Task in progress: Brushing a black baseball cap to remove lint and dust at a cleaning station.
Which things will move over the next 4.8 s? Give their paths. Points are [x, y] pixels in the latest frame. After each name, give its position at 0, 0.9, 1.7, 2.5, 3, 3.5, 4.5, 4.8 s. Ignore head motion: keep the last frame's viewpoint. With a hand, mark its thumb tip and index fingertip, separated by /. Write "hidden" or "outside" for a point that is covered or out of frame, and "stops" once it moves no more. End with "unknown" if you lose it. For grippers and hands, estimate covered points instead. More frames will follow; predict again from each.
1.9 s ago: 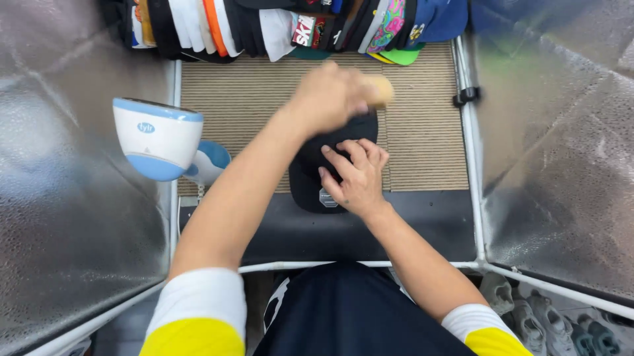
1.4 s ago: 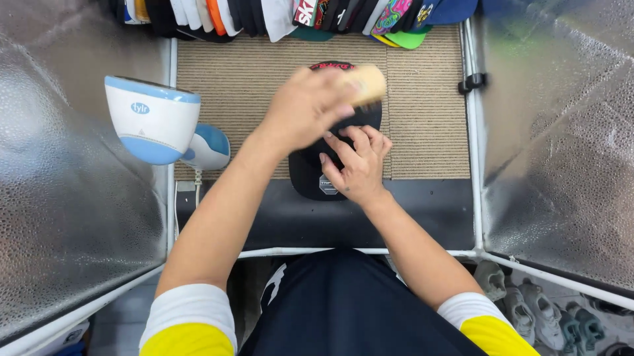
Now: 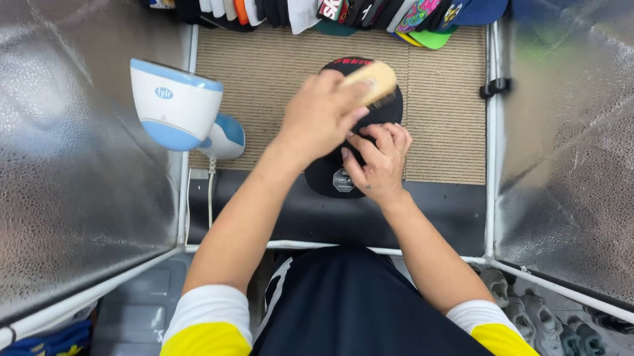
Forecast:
wooden cleaning brush: [367, 85] [296, 134] [312, 99] [341, 95] [382, 35] [410, 96] [408, 104] [365, 104]
left hand: [364, 111]/[367, 89] [299, 140]/[292, 140] [317, 120]/[302, 98] [366, 160]/[350, 142] [364, 157]/[348, 140] [361, 157]/[350, 141] [334, 112]/[335, 110] [353, 75]/[354, 62]
right hand: [343, 150]/[348, 138] [364, 136]/[364, 131] [364, 134]/[364, 130] [348, 124]/[336, 98] [384, 44]/[387, 31] [406, 89]/[399, 94] [398, 99]/[393, 99] [368, 132]/[374, 102]

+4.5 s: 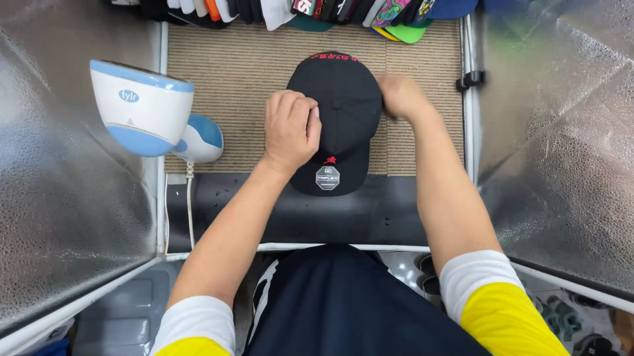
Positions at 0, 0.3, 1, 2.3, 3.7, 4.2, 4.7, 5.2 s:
wooden cleaning brush: [386, 99] [344, 100] [390, 97] [296, 178] [310, 173] [297, 178] [343, 168] [392, 137]
left hand: [312, 110]/[313, 108] [330, 72]/[331, 59] [323, 67]/[325, 52] stops
right hand: [377, 95]/[372, 94] [348, 129]/[352, 98] [393, 110]/[402, 89] [298, 197]/[295, 174] [315, 193]/[319, 167] [305, 196]/[303, 172] [360, 163]/[356, 155] [400, 151]/[405, 125]

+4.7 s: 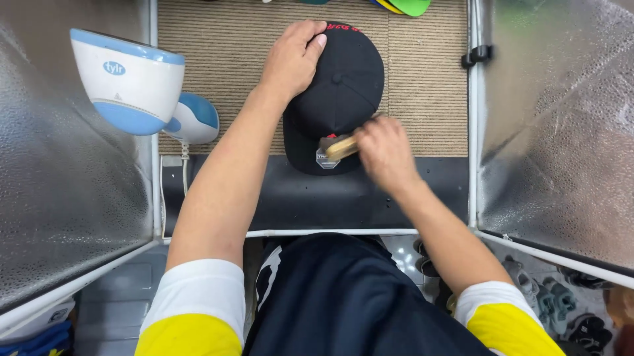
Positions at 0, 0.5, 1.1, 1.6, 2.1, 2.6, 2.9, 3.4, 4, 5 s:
wooden cleaning brush: [344, 146] [394, 113] [365, 102] [386, 132] [359, 164] [418, 113] [383, 127] [400, 76] [356, 97] [387, 60]
right hand: [361, 141]/[357, 132] [402, 128]/[408, 100] [362, 129]/[390, 90] [376, 143]/[401, 125] [362, 186]/[368, 150] [404, 130]/[435, 108] [391, 142]/[393, 117] [400, 83]/[420, 66] [356, 125]/[372, 90] [393, 66]/[401, 47]

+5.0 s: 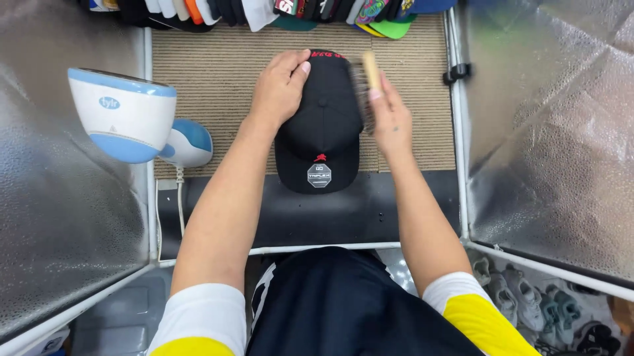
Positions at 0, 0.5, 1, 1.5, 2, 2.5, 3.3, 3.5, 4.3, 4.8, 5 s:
wooden cleaning brush: [369, 87] [350, 51] [302, 50] [268, 75] [260, 56] [251, 68] [270, 138] [256, 155] [361, 165] [409, 126] [401, 142]
left hand: [305, 65]/[308, 51] [360, 83]/[337, 46] [306, 75]/[308, 43] [281, 54]/[277, 61] [272, 71]/[266, 49] [266, 74]/[258, 57] [300, 144]/[279, 120] [275, 156]/[255, 140] [359, 207]/[356, 174] [286, 136]/[260, 123] [302, 107]/[270, 105]
right hand: [375, 93]/[381, 75] [337, 87]/[372, 62] [316, 134]/[327, 110] [315, 132]/[327, 113] [315, 129]/[326, 111] [317, 127]/[327, 109] [338, 112]/[339, 110] [336, 112]/[337, 109] [368, 160]/[371, 157] [404, 130]/[425, 115] [356, 98]/[380, 89]

